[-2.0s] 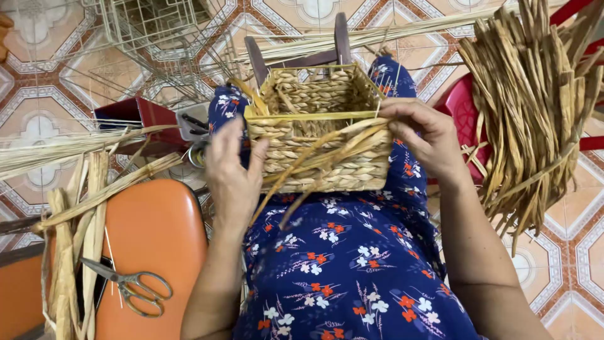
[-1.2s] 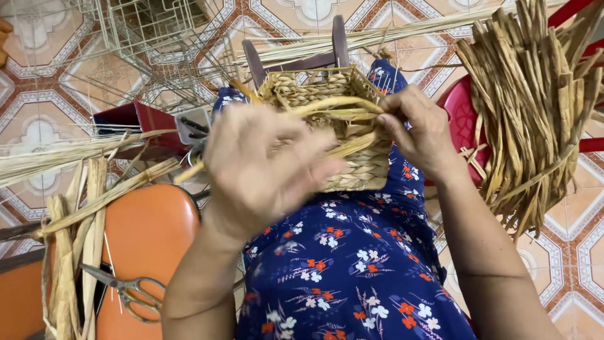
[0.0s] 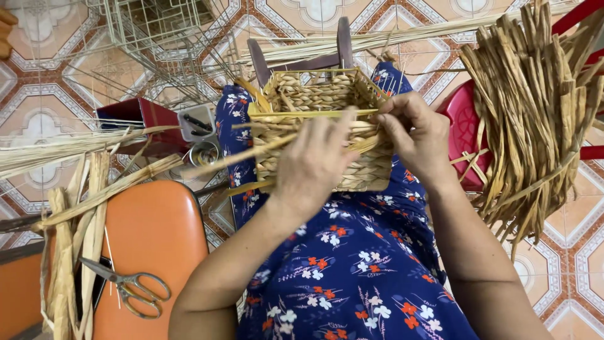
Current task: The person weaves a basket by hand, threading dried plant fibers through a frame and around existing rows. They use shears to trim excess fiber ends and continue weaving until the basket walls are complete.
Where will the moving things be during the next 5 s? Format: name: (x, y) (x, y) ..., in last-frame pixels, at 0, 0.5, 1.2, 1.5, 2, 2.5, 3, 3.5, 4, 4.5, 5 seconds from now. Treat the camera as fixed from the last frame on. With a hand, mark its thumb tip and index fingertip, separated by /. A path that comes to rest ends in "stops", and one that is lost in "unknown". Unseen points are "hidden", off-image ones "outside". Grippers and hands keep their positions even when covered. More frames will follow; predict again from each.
long dried fiber strand: (274, 144) (237, 153) (295, 97) (293, 99) (295, 95) (297, 114) (368, 106) (343, 155) (339, 112) (315, 136) (214, 164)
medium dried fiber strand: (260, 184) (289, 179) (331, 172) (350, 169) (331, 218) stops
short dried fiber strand: hidden hidden hidden (354, 164) (346, 203) stops
left hand: (356, 153)/(351, 111) (337, 138)/(333, 125) (356, 158)/(353, 151) (344, 205)/(328, 193) (362, 135)/(363, 122) (372, 146)/(372, 122) (370, 143)/(364, 135) (362, 140)/(359, 127) (335, 140)/(318, 122) (295, 158)/(280, 163) (83, 186)/(114, 207)
right hand: (382, 114)/(386, 109) (366, 138)/(363, 117) (368, 121)/(374, 115) (370, 125)/(369, 116) (399, 85)/(391, 84) (361, 122)/(355, 122) (368, 103)/(360, 101) (362, 115)/(349, 114) (352, 103)/(343, 103) (369, 76)/(358, 70) (375, 134)/(386, 89)

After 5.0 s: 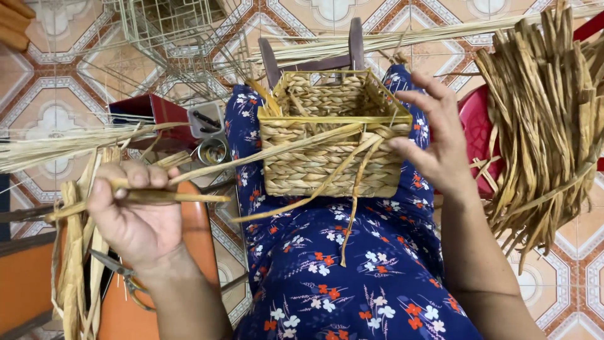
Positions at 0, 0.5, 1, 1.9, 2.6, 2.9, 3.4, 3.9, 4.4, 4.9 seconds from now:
long dried fiber strand: (226, 165) (188, 116) (490, 109) (469, 174) (488, 224) stops
medium dried fiber strand: (311, 196) (311, 196) (311, 196) (252, 146) (287, 151) (294, 140) (343, 115) (366, 112) (365, 101) (368, 110)
short dried fiber strand: (355, 200) (355, 200) (355, 200) (265, 173) hidden hidden hidden hidden hidden hidden
left hand: (99, 182)/(128, 205) (24, 126)/(62, 136) (376, 101)/(354, 99) (343, 131)/(343, 130) (354, 130)/(349, 131) (357, 130)/(349, 129) (375, 160)/(382, 122) (371, 157)/(374, 134) stops
right hand: (388, 140)/(402, 95) (379, 127)/(390, 88) (515, 89)/(484, 103) (555, 187)/(535, 179) (364, 108)/(334, 105) (364, 130)/(344, 126) (372, 118)/(368, 107) (372, 115)/(364, 101) (371, 90)/(369, 81) (375, 116)/(369, 110)

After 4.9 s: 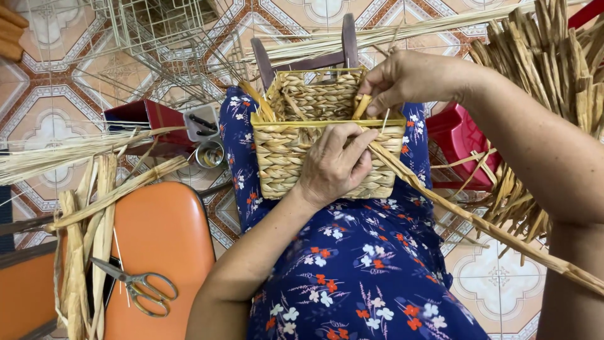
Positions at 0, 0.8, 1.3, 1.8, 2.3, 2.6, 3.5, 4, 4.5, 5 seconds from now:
left hand: (365, 150)/(373, 129) (370, 135)/(374, 118) (375, 134)/(377, 130) (374, 137)/(382, 133) (377, 131)/(373, 126) (369, 135)/(371, 123) (375, 137)/(374, 126) (374, 139)/(377, 129) (369, 120)/(367, 114) (369, 130)/(369, 120)
right hand: (370, 111)/(364, 105) (372, 122)/(370, 128) (381, 127)/(362, 128) (378, 127)/(361, 130) (372, 125)/(357, 123) (372, 123)/(359, 123) (378, 126)/(357, 117) (384, 122)/(363, 111) (389, 129)/(381, 115) (382, 127)/(388, 123)

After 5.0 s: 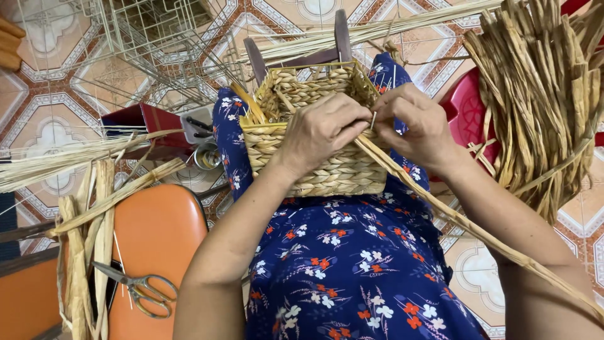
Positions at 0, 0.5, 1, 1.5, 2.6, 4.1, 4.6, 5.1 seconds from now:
long dried fiber strand: (477, 230) (477, 230) (477, 230) (477, 230) (477, 230) (477, 230) (423, 204) (343, 257)
medium dried fiber strand: hidden hidden (395, 91) (361, 106) (357, 113) (443, 131) (445, 111) (474, 129)
short dried fiber strand: hidden hidden hidden hidden hidden (427, 109) (420, 99) (429, 109)
left hand: (365, 126)/(364, 115) (362, 108)/(358, 106) (364, 129)/(366, 119) (349, 89)/(351, 89) (345, 108)/(347, 105) (345, 143)/(349, 111) (339, 126)/(341, 126) (341, 129)/(357, 117)
right hand: (378, 122)/(383, 118) (374, 114)/(379, 104) (377, 123)/(382, 119) (379, 117)/(383, 109) (374, 123)/(370, 106) (416, 108)/(401, 116) (426, 101)/(408, 108) (421, 111)/(407, 114)

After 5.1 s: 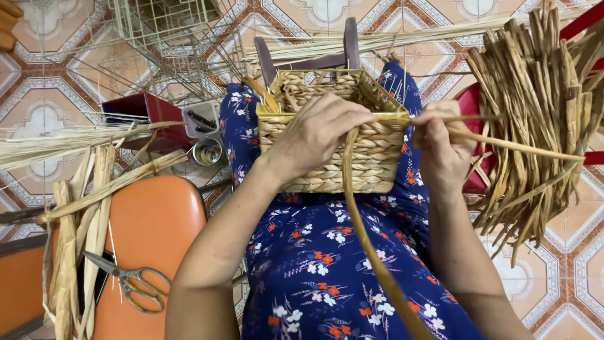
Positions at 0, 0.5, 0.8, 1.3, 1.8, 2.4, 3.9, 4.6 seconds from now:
woven rectangular basket: (330, 130) (331, 131) (331, 131) (328, 130) (328, 130) (325, 132) (320, 130) (315, 130)
long dried fiber strand: (370, 250) (391, 248) (383, 245) (522, 106) (415, 132) (420, 139) (406, 141) (405, 140)
medium dried fiber strand: (486, 140) (430, 190) (412, 189) (402, 208) (415, 204) (477, 122) (426, 150) (387, 124)
short dried fiber strand: (444, 118) (402, 171) (391, 178) (368, 171) (371, 166) hidden hidden hidden
left hand: (357, 131)/(374, 120) (381, 127)/(386, 115) (374, 117)/(378, 103) (382, 126)/(390, 119) (384, 119)/(388, 117) (398, 140)/(392, 131) (389, 145)/(390, 125) (385, 136)/(384, 119)
right hand: (436, 119)/(421, 121) (427, 128)/(419, 114) (387, 131)/(389, 124) (442, 120)/(452, 86) (416, 141)/(429, 124) (424, 122)/(424, 115) (398, 128)/(392, 120) (388, 124)/(382, 118)

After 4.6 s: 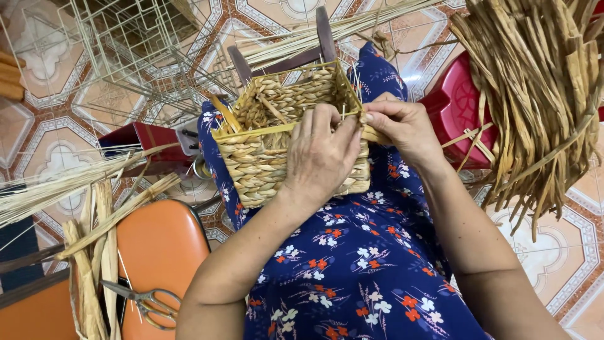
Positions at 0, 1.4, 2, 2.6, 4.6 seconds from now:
woven rectangular basket: (291, 134) (298, 131) (296, 132) (295, 133) (323, 125)
medium dried fiber strand: (362, 117) (352, 118) (364, 108) (404, 94) hidden
left hand: (359, 132)/(354, 114) (367, 122)/(354, 85) (347, 118)/(352, 101) (350, 122)/(353, 105) (130, 280)/(115, 297)
right hand: (367, 116)/(361, 110) (379, 101)/(374, 103) (384, 96)/(384, 96) (436, 72)/(432, 77) (452, 98)/(442, 98)

